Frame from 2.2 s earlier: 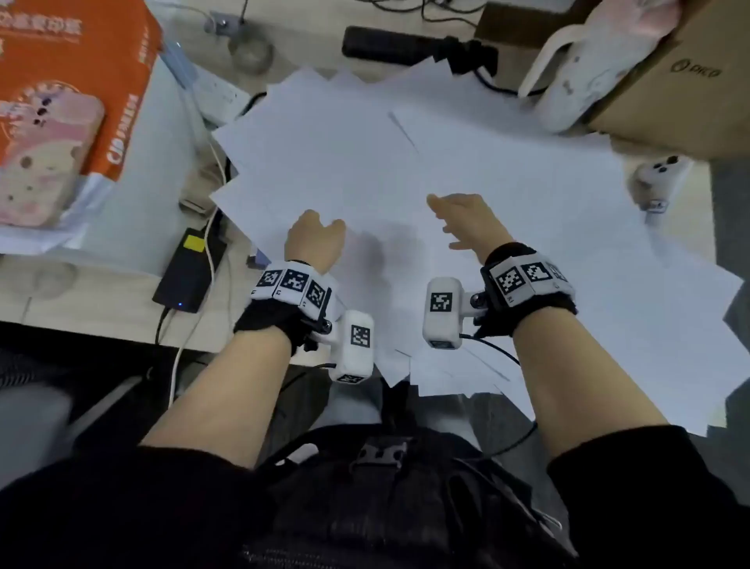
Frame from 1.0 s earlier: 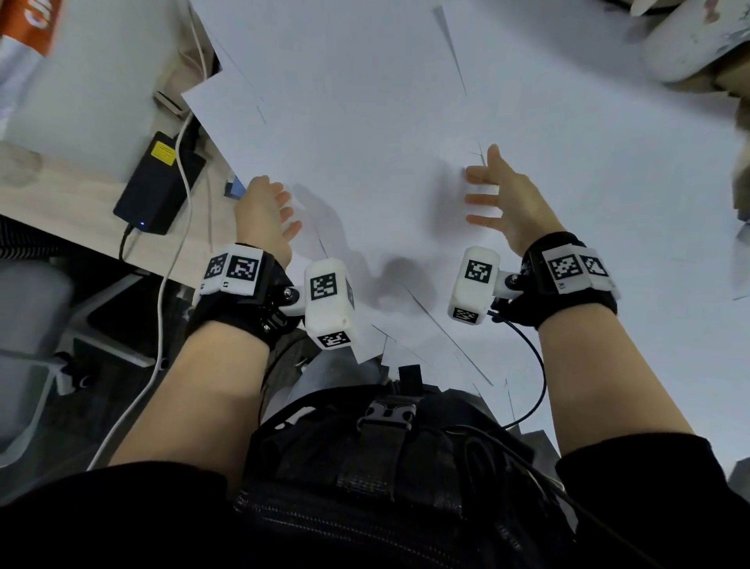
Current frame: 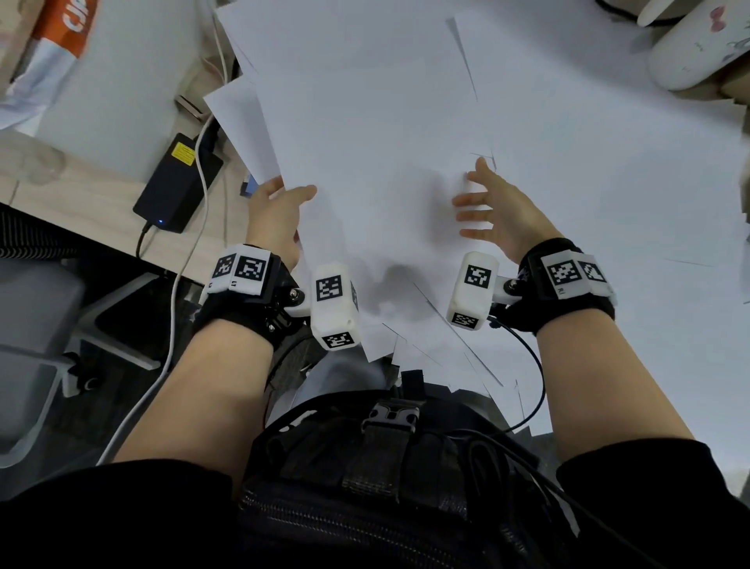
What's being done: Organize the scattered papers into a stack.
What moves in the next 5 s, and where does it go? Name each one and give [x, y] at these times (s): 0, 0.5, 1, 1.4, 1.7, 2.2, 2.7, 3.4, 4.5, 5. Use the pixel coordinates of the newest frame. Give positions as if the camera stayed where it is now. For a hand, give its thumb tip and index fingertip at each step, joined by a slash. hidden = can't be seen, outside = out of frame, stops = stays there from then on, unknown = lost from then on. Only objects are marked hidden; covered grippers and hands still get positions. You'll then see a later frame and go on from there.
stack of white paper sheets: [375, 182] [363, 135] [460, 69] [560, 132] [559, 145] [576, 144] [557, 153] [521, 214] [512, 317] [549, 270]
left hand: [311, 191]/[302, 182] [295, 133]/[298, 121] [343, 75]/[350, 52] [449, 145]/[457, 139] [497, 155]/[508, 154] [520, 151]/[525, 149] [490, 145]/[491, 141] [458, 186]/[487, 178] [476, 272]/[477, 240] [478, 237]/[502, 224]
right hand: [475, 161]/[458, 181] [442, 155]/[444, 173] [511, 158]/[520, 143] [625, 180]/[625, 178] [641, 170]/[630, 173] [629, 154]/[652, 152] [603, 189]/[626, 170] [562, 277]/[578, 261] [540, 372]/[555, 371] [565, 322]/[581, 317]

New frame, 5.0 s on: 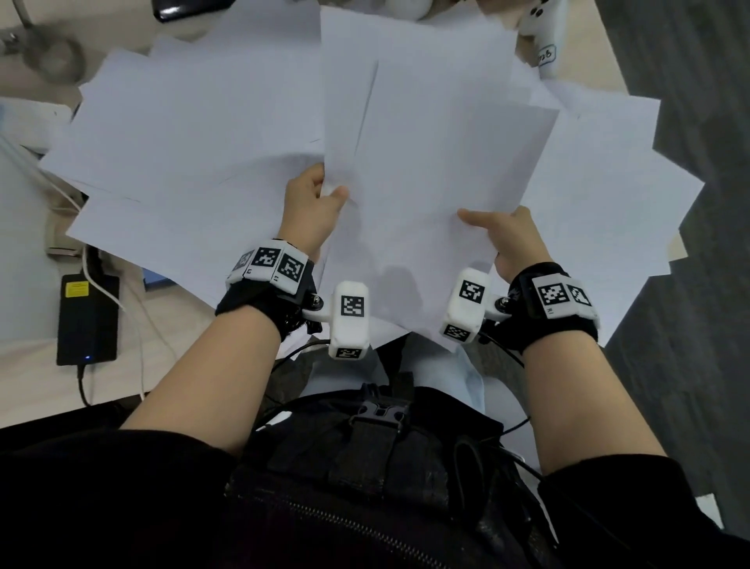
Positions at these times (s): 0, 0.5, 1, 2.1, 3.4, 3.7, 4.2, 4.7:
stack of white paper sheets: [422, 188] [396, 1] [411, 80] [439, 37] [442, 110] [430, 147] [438, 141] [441, 136]
left hand: [343, 192]/[351, 171] [321, 64]/[301, 36] [355, 90]/[339, 50] [382, 80]/[379, 61] [326, 150]/[335, 141] [352, 199]/[350, 198] [321, 110]/[307, 87] [339, 100]/[340, 96]
right hand: [453, 213]/[469, 205] [464, 83]/[481, 51] [475, 106]/[479, 77] [479, 79]/[499, 57] [491, 123]/[492, 119] [483, 139]/[481, 133] stops

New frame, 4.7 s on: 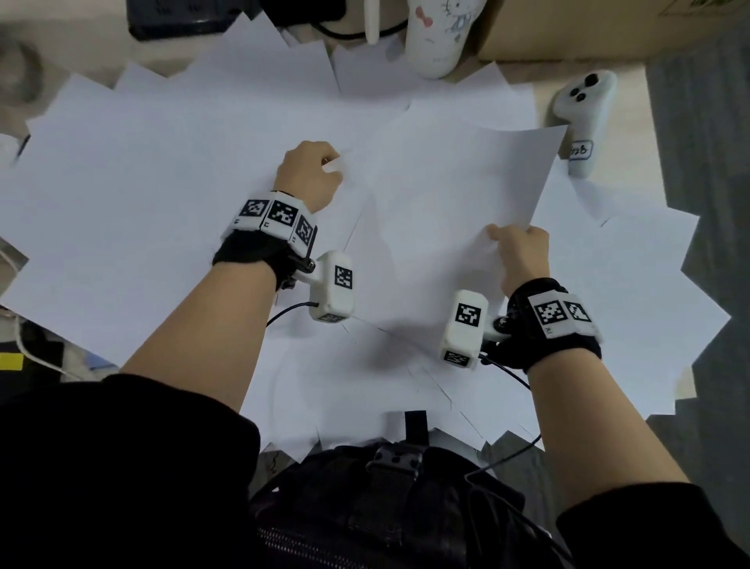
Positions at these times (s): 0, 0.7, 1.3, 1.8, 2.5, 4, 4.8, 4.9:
stack of white paper sheets: [445, 223] [370, 239] [297, 221] [311, 241] [299, 200] [315, 271] [287, 266] [272, 250]
left hand: [333, 169]/[336, 160] [294, 218]/[297, 230] [228, 258]/[233, 238] [182, 243]/[137, 235] [184, 181]/[144, 174] [189, 249]/[186, 227] [216, 277]/[213, 257] [199, 270]/[195, 245]
right hand: [487, 232]/[490, 232] [416, 232]/[423, 236] [332, 247]/[366, 231] [351, 247]/[356, 239] [344, 210]/[348, 201] [377, 262]/[364, 248] [313, 258]/[340, 242] [320, 256]/[333, 251]

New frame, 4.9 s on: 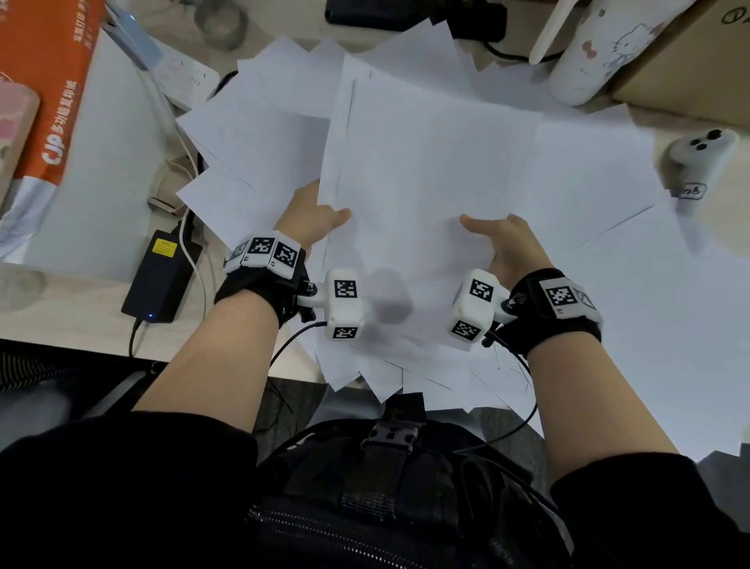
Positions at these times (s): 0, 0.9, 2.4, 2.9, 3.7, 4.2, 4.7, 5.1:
stack of white paper sheets: [420, 205] [382, 88] [388, 123] [427, 169] [394, 217] [386, 206] [392, 200] [393, 188]
left hand: [350, 209]/[349, 189] [328, 94]/[304, 87] [340, 131]/[314, 98] [332, 149]/[328, 132] [288, 211]/[271, 189] [295, 229]/[291, 214] [283, 185]/[268, 174] [263, 176]/[260, 177]
right hand: [462, 219]/[476, 216] [431, 143]/[445, 107] [430, 164]/[447, 120] [471, 179]/[474, 181] [439, 204]/[448, 211] [423, 201]/[434, 190] [440, 198]/[443, 193] [448, 193]/[445, 184]

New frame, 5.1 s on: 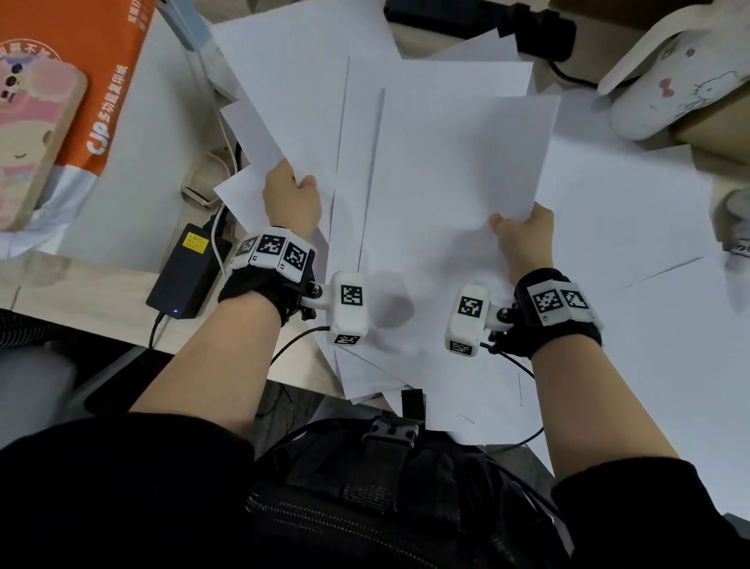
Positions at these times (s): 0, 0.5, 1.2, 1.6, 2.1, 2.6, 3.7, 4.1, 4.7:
stack of white paper sheets: [439, 211] [401, 199] [388, 183] [388, 93] [428, 68] outside [517, 76] [474, 116] [461, 124]
left hand: [305, 181]/[305, 185] [278, 170]/[287, 146] [320, 186]/[313, 164] [297, 141]/[292, 112] [292, 95]/[279, 62] [264, 20]/outside [364, 189]/[371, 144] [405, 138]/[388, 89] [398, 131]/[376, 84]
right hand: [494, 222]/[493, 213] [466, 213]/[461, 202] [447, 191]/[441, 188] [437, 167]/[440, 149] [457, 167]/[476, 137] [483, 116]/[537, 54] [569, 150]/[606, 126] [508, 177]/[534, 144] [501, 189]/[520, 158]

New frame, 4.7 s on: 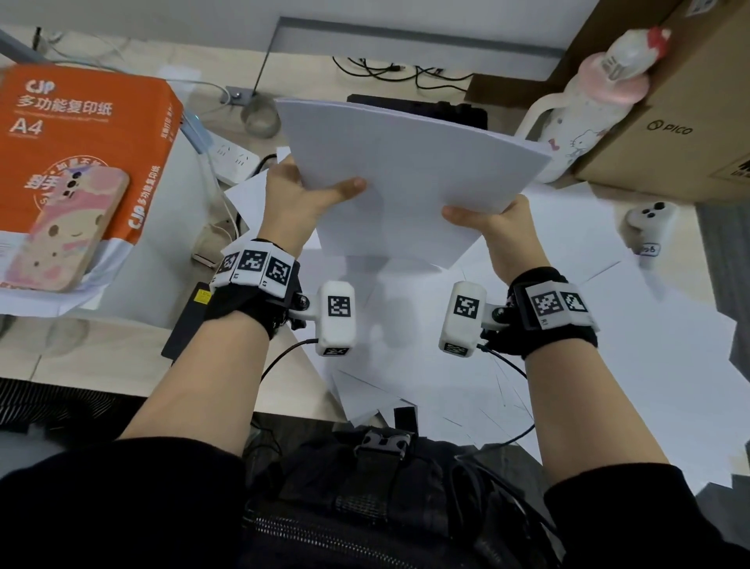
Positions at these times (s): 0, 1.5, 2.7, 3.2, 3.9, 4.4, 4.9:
stack of white paper sheets: [404, 176] [448, 241] [434, 242] [427, 230] [396, 234] [394, 145] [386, 196]
left hand: [362, 185]/[344, 157] [365, 219]/[331, 174] [362, 180]/[340, 159] [326, 163]/[321, 163] [335, 241]/[332, 225] [314, 175]/[306, 151] [337, 210]/[325, 190]
right hand: [440, 216]/[449, 194] [476, 251]/[479, 255] [465, 247]/[469, 249] [454, 236]/[467, 244] [430, 245]/[436, 233] [438, 184]/[456, 170] [423, 220]/[428, 197]

